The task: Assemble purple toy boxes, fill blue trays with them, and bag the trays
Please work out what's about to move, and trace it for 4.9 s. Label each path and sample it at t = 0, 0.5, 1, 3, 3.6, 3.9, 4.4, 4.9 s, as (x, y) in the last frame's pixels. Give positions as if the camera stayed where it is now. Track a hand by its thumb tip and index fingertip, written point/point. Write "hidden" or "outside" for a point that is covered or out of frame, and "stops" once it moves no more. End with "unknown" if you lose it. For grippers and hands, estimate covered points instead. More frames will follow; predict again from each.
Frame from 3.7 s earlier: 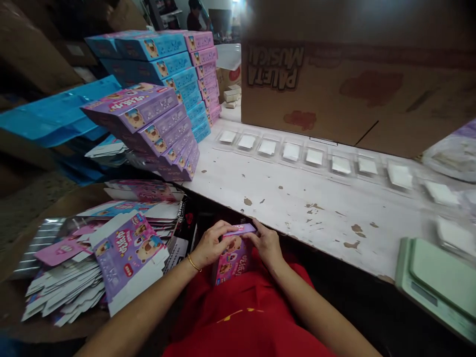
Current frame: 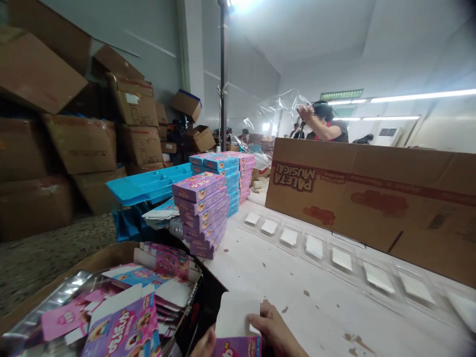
purple toy box: (238, 335) outside outside outside outside outside outside outside
right hand: (249, 315)/(249, 323) (274, 320)/(264, 346) (278, 348)/(267, 337) unknown

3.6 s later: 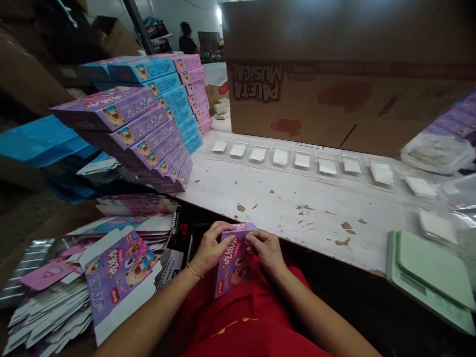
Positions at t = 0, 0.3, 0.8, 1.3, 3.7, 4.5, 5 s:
purple toy box: (234, 261) (235, 258) (234, 259) (232, 261) (246, 224) (237, 242) (227, 244)
clear tray with white sheets: (437, 226) (437, 226) (437, 226) (437, 226) (373, 200) (265, 231) hidden
left hand: (233, 237)/(236, 231) (234, 235)/(237, 228) (237, 242)/(240, 235) (234, 241)/(236, 233) (246, 250)/(238, 206) (222, 280)/(234, 228) unknown
right hand: (247, 236)/(247, 239) (252, 235)/(250, 235) (247, 236)/(246, 231) (248, 246)/(243, 233) (401, 204)/(394, 203) (280, 216)/(267, 214) unknown

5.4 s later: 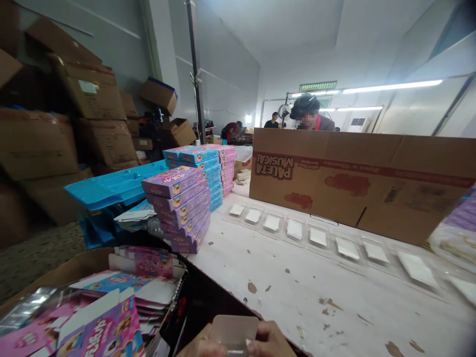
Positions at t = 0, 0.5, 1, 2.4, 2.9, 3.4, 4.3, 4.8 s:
purple toy box: (234, 339) outside outside hidden hidden outside (193, 218) (176, 174)
right hand: (250, 345)/(240, 337) (249, 321)/(237, 319) (253, 356)/(243, 329) unknown

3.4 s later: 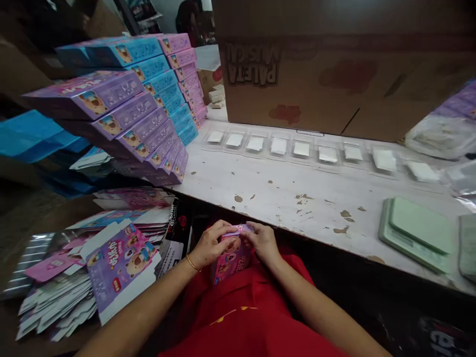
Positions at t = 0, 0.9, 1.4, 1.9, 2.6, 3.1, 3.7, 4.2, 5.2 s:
purple toy box: (232, 254) (129, 146) (74, 76) stops
purple toy box: (123, 266) (123, 266) (123, 266) (164, 263) (230, 260) (212, 252) (214, 251) (223, 246) hidden
left hand: (232, 239)/(238, 231) (125, 180)/(81, 131) outside unknown
right hand: (242, 230)/(243, 224) (238, 203)/(237, 189) unknown

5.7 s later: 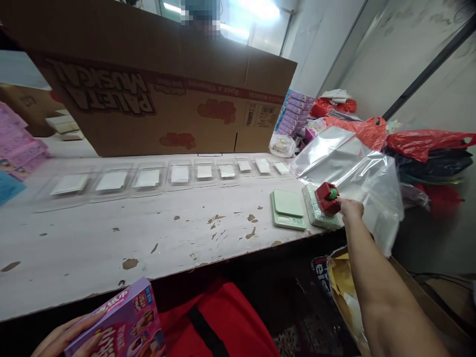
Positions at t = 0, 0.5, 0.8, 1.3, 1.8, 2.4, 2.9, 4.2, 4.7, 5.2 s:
purple toy box: hidden hidden outside outside outside (114, 336) hidden outside outside outside
clear tray with white sheets: (204, 172) (204, 172) (204, 172) (204, 172) (204, 172) (204, 172) (207, 186) hidden hidden hidden

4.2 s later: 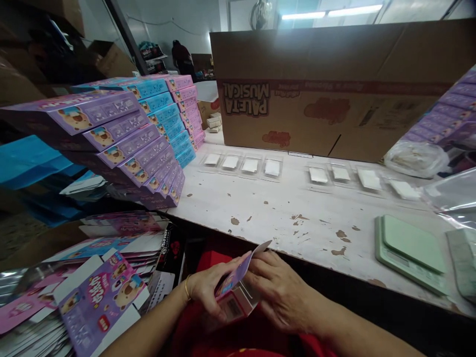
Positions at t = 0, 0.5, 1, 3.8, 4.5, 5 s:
purple toy box: (239, 285) (223, 271) (217, 285) (226, 287) (220, 255) (186, 202)
right hand: (258, 295)/(238, 279) (244, 267)/(234, 257) (228, 245)/(221, 247) (239, 257)/(240, 249) (240, 229)/(235, 223) (267, 252)/(264, 248)

